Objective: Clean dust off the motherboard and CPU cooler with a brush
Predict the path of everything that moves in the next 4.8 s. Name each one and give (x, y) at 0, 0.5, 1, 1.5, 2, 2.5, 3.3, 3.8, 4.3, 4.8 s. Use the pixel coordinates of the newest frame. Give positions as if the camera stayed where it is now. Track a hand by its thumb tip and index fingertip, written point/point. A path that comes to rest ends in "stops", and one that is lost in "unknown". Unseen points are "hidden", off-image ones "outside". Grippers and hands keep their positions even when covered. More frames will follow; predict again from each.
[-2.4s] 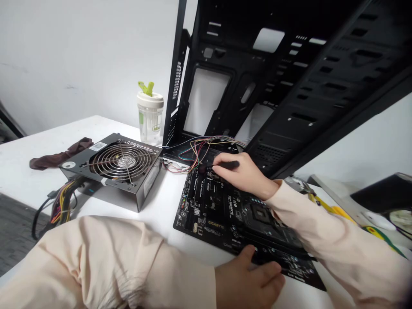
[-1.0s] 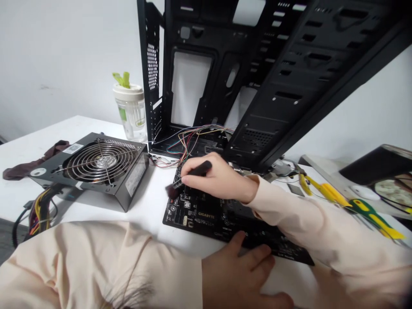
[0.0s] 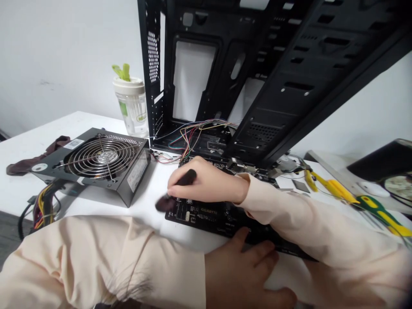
black dusting brush: (176, 191) (184, 178) (194, 197) (186, 182) (189, 169) (199, 194) (223, 213) (239, 227) (272, 234) (288, 227)
right hand: (172, 190)/(176, 196) (173, 177)/(180, 185) (185, 188)/(190, 196) (179, 179)/(178, 184) (181, 173)/(180, 176) (188, 189)/(190, 194) (211, 212)/(213, 220) (234, 233)/(240, 245) (253, 240)/(260, 252) (290, 233)/(290, 240)

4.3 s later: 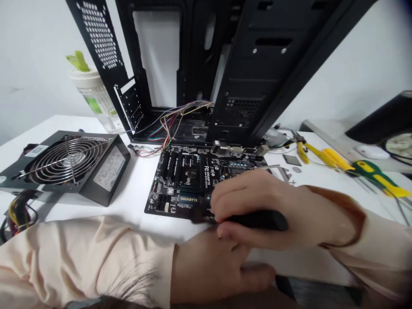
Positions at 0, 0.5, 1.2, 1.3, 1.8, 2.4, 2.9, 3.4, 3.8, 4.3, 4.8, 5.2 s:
black dusting brush: (237, 217) (256, 208) (285, 207) (316, 197) (350, 199) (322, 213) (334, 212) (381, 183) (319, 174) (328, 174) (350, 182) (330, 179)
right hand: (216, 227)/(225, 237) (256, 214)/(259, 220) (278, 205)/(291, 215) (282, 197)/(312, 214) (312, 194)/(328, 210) (309, 209)/(331, 220) (310, 201)/(340, 212) (358, 159)/(382, 176) (308, 160)/(316, 170) (311, 159)/(327, 172) (321, 155)/(345, 172) (323, 153)/(321, 172)

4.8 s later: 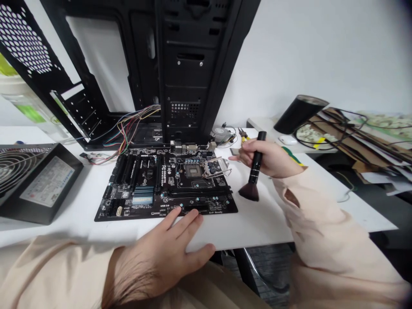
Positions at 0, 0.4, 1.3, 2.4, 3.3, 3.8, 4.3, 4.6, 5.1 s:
black dusting brush: (256, 166) (241, 166) (225, 162) (223, 158) (204, 160) (197, 168) (201, 158) (204, 156) (212, 150)
right hand: (239, 148)/(254, 159) (235, 146)/(237, 161) (224, 147)/(223, 157) (222, 146)/(222, 156) (204, 161)/(202, 164) (195, 167)/(193, 164) (196, 164)/(194, 160) (200, 162)/(198, 158) (205, 160)/(204, 154)

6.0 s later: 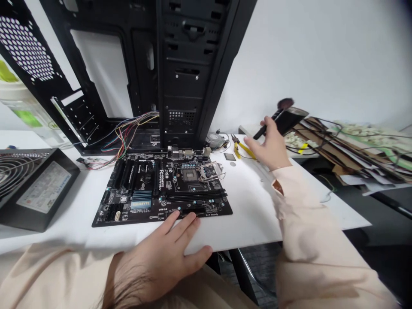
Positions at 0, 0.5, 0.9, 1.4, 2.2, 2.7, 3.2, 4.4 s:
black dusting brush: (273, 118) (253, 137) (247, 145) hidden hidden (236, 141) (236, 141) hidden
left hand: (192, 261)/(208, 247) (193, 261)/(208, 245) (192, 265)/(208, 246) (192, 264)/(209, 247) (190, 279)/(209, 248) (196, 285)/(210, 265) (192, 283)/(207, 263) (195, 273)/(209, 253)
right hand: (248, 137)/(261, 118) (255, 144)/(249, 134) (244, 148)/(247, 146) (239, 139)/(241, 129) (235, 150)/(232, 144) (232, 148)/(226, 142) (227, 151)/(223, 145) (238, 146)/(237, 141)

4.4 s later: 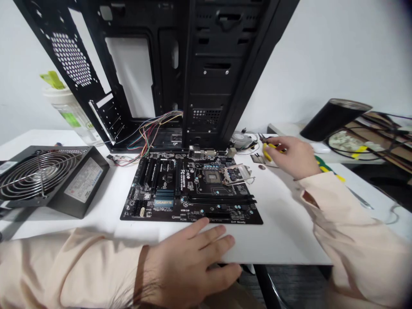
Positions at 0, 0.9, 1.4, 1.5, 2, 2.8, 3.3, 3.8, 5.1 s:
black dusting brush: hidden (282, 146) (308, 124) (306, 122) (244, 114) (212, 149) (210, 155) (207, 161) (207, 158)
left hand: (219, 283)/(235, 264) (213, 268)/(223, 239) (214, 264)/(223, 238) (214, 263)/(224, 238) (208, 261)/(223, 235) (211, 262)/(223, 236) (216, 265)/(223, 235) stops
right hand: (269, 147)/(267, 142) (281, 152)/(281, 139) (294, 139)/(294, 119) (286, 137)/(296, 113) (218, 129)/(217, 138) (203, 155)/(206, 158) (198, 161)/(205, 161) (203, 164)/(207, 166) (200, 161)/(205, 164)

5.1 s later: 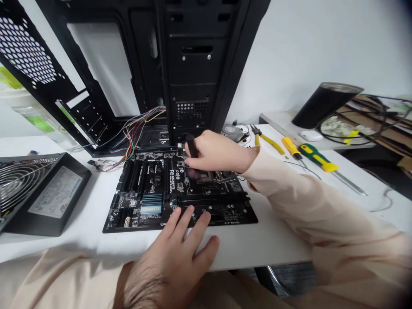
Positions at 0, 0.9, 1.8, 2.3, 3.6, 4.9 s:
black dusting brush: (192, 157) (195, 158) (191, 156) (189, 154) (171, 150) (167, 150)
black Gigabyte motherboard: (178, 185) (178, 185) (178, 185) (178, 185) (180, 196) (181, 198)
left hand: (210, 271)/(215, 237) (211, 269)/(215, 238) (211, 268)/(214, 237) (210, 270)/(215, 239) (210, 263)/(220, 248) (212, 262)/(222, 249)
right hand: (187, 160)/(193, 163) (183, 163)/(193, 167) (181, 165)/(188, 166) (183, 158)/(186, 160) (171, 152)/(170, 155) (165, 155)/(160, 157)

